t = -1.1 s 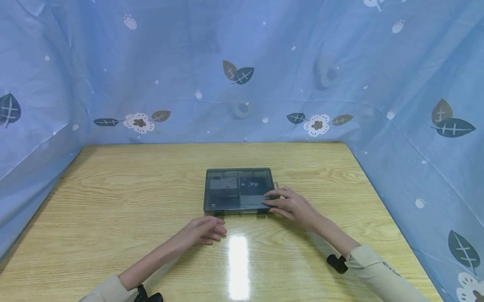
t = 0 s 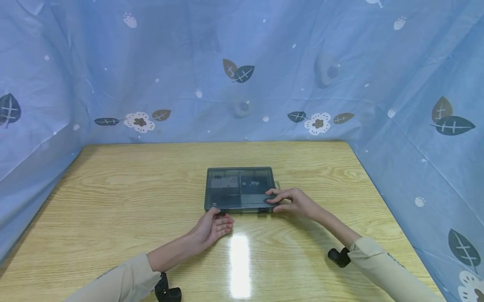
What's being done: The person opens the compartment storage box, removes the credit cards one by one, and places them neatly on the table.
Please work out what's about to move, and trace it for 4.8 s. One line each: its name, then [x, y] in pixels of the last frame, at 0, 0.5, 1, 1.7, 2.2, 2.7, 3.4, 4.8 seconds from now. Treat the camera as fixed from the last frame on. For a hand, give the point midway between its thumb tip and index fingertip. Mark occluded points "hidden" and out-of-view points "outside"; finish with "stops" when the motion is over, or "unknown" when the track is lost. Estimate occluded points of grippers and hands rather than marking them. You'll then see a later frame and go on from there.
left hand: [225, 215] [227, 222] [246, 223] [268, 214] [272, 213] [273, 213] [250, 222] [208, 191]
right hand: [273, 209] [272, 209] [272, 209] [273, 209] [274, 209] [273, 208] [273, 208] [279, 197]

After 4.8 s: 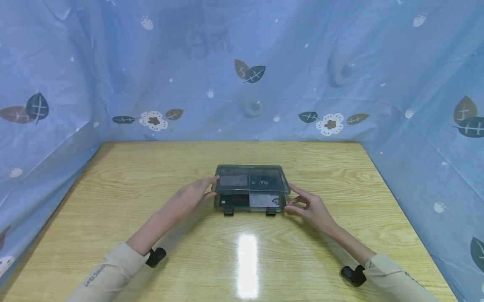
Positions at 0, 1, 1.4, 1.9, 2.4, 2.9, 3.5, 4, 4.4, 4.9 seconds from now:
translucent gray compartment box with hinged lid: [250, 186] [251, 177] [251, 175] [251, 175] [251, 175] [250, 177] [252, 181] stops
left hand: [217, 190] [221, 143] [220, 145] [220, 149] [220, 153] [219, 157] [213, 175] [223, 195] [225, 203] [229, 208]
right hand: [289, 197] [286, 206] [287, 208] [286, 207] [286, 209] [287, 210] [288, 208] [289, 211] [291, 216] [291, 216]

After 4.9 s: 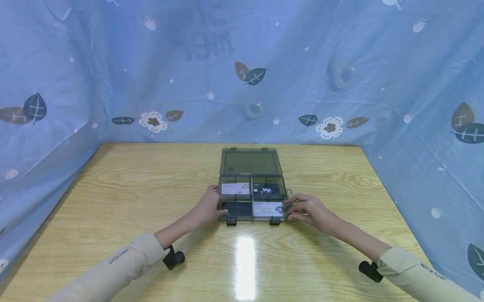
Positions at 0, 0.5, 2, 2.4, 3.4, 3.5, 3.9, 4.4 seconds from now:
plain black chip card: [237, 209] [237, 209] [236, 204] [229, 204] [209, 194] [206, 192] [197, 186] [196, 179]
left hand: [227, 210] [226, 213] [230, 204] [221, 201] [198, 193] [196, 192] [187, 186] [186, 177]

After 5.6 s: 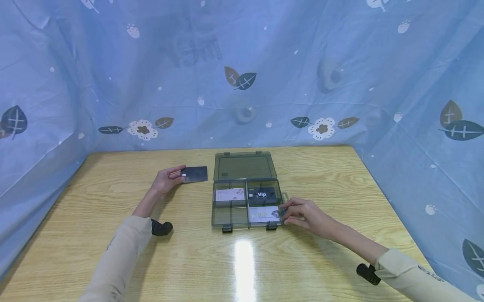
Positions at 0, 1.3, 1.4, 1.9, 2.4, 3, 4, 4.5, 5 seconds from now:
left hand: [187, 172] [189, 175] [189, 175] [189, 176] [187, 174] [211, 177] [252, 191] [254, 193] [257, 193]

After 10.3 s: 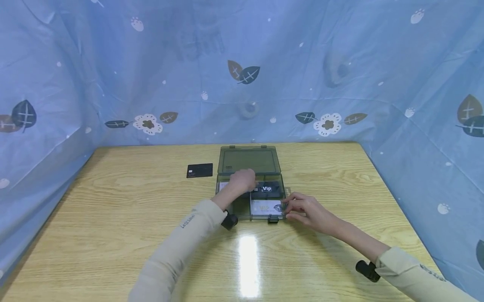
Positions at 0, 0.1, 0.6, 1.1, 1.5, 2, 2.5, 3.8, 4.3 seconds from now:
left hand: [256, 187] [256, 186] [259, 187] [255, 191] [257, 189] [259, 186] [261, 176] [261, 184] [256, 181]

